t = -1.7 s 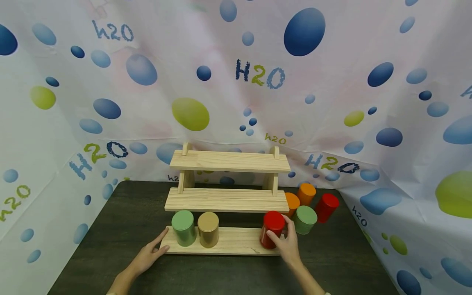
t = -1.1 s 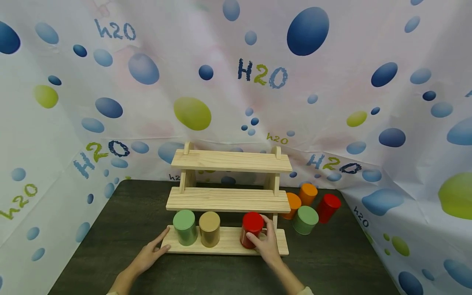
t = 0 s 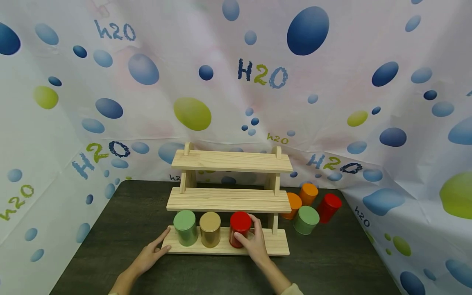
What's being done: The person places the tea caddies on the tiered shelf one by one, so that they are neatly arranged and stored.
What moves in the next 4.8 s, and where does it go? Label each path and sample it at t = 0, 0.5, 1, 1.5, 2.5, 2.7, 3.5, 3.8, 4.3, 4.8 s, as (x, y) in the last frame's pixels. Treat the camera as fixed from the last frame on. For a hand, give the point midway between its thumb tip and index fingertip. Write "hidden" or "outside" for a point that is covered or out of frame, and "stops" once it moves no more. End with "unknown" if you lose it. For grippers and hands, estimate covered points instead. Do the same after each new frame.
right hand: (240, 224) (240, 225) (243, 227) (257, 227) (309, 219) (315, 218) (333, 211) (338, 209) (336, 203) (336, 205)

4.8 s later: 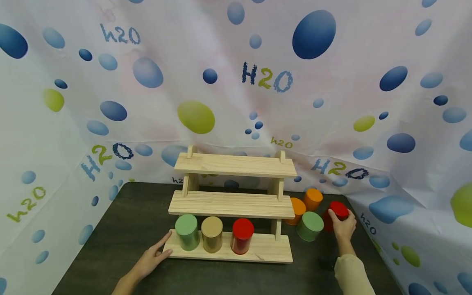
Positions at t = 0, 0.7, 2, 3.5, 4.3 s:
red tea caddy: (335, 216) (343, 221) (292, 195) (202, 191) (194, 191)
right hand: (341, 211) (349, 214) (297, 187) (203, 181) (192, 180)

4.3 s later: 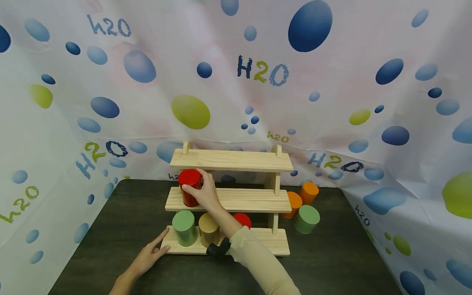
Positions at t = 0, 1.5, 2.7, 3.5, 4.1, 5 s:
right hand: (188, 176) (231, 186) (305, 191) (313, 193) (316, 194) (319, 198)

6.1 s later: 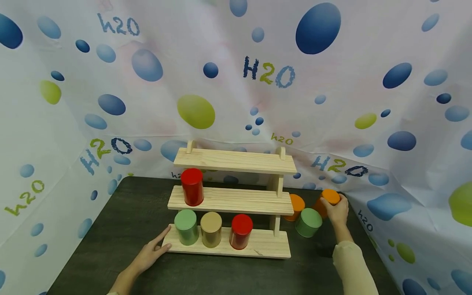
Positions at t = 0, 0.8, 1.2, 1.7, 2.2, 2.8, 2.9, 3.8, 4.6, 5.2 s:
orange tea caddy: (327, 203) (328, 190) (312, 188) (282, 187) (256, 186) (231, 187) (227, 188) (215, 187) stops
right hand: (332, 197) (336, 182) (319, 178) (285, 178) (258, 176) (232, 177) (228, 177) (214, 176) (218, 178) (239, 184)

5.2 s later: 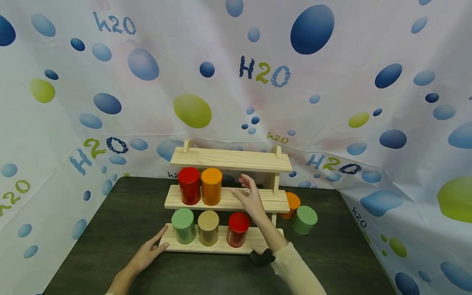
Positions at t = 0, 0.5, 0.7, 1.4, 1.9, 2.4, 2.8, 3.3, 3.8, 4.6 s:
green tea caddy: (305, 220) (305, 220) (305, 220) (305, 220) (305, 220) (305, 219) (305, 220) (312, 210) (309, 193) (287, 187)
right hand: (236, 183) (261, 190) (269, 194) (299, 208) (311, 216) (310, 217) (310, 218) (316, 206) (312, 189) (290, 182)

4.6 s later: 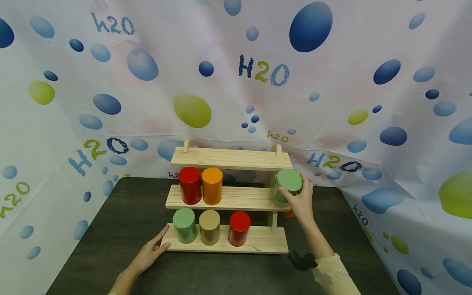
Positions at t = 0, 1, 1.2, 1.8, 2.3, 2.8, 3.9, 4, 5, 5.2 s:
green tea caddy: (287, 185) (250, 168) (245, 165) (230, 155) (212, 149) (205, 152) (201, 148) stops
right hand: (290, 181) (254, 161) (248, 156) (230, 146) (212, 142) (206, 143) (208, 145) (207, 144) (212, 145) (217, 148)

